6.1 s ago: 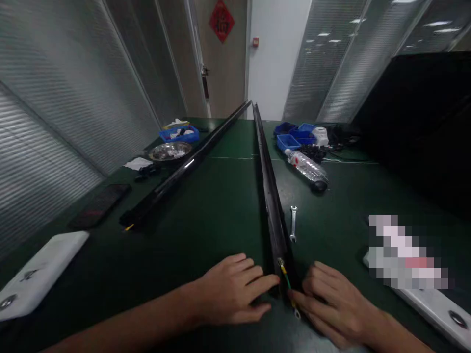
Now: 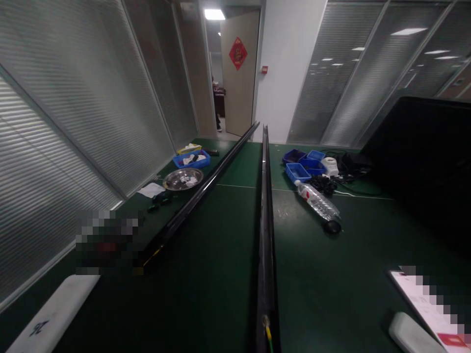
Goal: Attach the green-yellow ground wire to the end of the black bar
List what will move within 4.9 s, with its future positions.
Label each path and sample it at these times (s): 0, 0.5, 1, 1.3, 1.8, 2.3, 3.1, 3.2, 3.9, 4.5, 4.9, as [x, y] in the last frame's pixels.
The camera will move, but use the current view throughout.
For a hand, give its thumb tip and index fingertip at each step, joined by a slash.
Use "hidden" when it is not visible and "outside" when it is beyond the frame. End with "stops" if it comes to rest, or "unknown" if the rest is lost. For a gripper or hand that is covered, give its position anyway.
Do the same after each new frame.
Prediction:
silver combination wrench: hidden hidden outside [290, 304] [288, 293] [292, 290] [292, 294] [293, 295] [294, 295] [294, 299] [294, 301]
green-yellow ground wire with ring terminals: [269, 336] [269, 336] [269, 336] [269, 336] [269, 336] [277, 350] [277, 346] stops

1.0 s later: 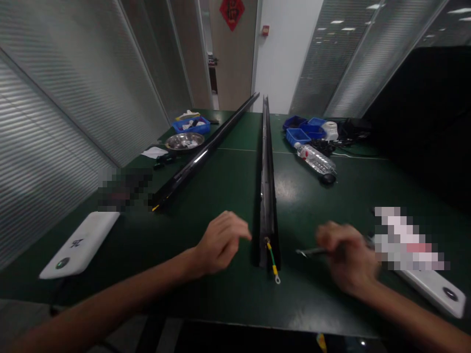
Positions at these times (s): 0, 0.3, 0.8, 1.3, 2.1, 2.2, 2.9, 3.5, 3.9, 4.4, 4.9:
silver combination wrench: [318, 251] [284, 221] [283, 215] [286, 212] [287, 214] [287, 215] [288, 215] stops
left hand: [243, 238]/[251, 243] [261, 216]/[272, 214] [269, 220]/[277, 223] [267, 229]/[269, 231] [270, 232]/[268, 235] stops
right hand: [304, 212]/[295, 212] [287, 198]/[281, 218] [281, 203]/[277, 223] [279, 211]/[275, 228] [278, 214]/[272, 229] [278, 215]/[274, 230] [277, 215]/[275, 230] [279, 217]/[276, 231] stops

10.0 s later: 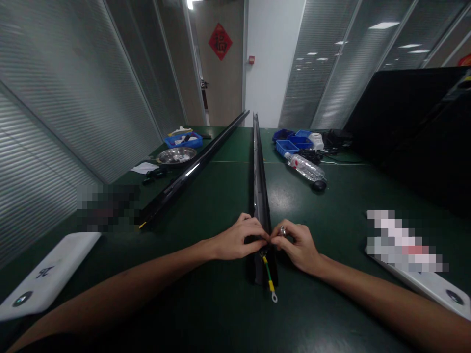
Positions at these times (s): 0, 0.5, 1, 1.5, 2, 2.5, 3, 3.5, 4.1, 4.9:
right hand: [270, 236]/[274, 242] [270, 239]/[276, 244] [271, 240]/[274, 245] [274, 237]/[274, 243] [275, 239]/[274, 245] [275, 237]/[274, 243] [275, 236]/[271, 241] [277, 231]/[275, 240] [277, 230]/[273, 239] [274, 232]/[269, 246]

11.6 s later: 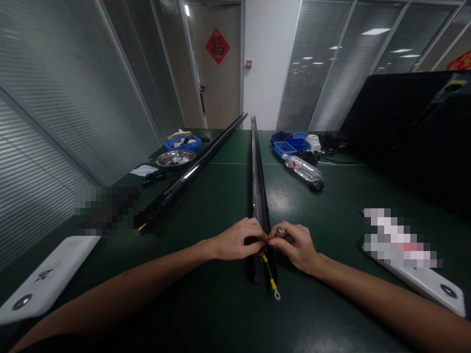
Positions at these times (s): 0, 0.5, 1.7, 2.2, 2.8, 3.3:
left hand: [265, 246]/[267, 249] [265, 246]/[268, 247] [266, 248]/[268, 250] [265, 240]/[268, 246] [281, 237]/[288, 244] [284, 240]/[293, 251]
right hand: [268, 239]/[272, 242] [268, 241]/[272, 242] [267, 247]/[273, 248] [266, 250]/[271, 249] [265, 252]/[266, 251] [271, 245]/[267, 244]

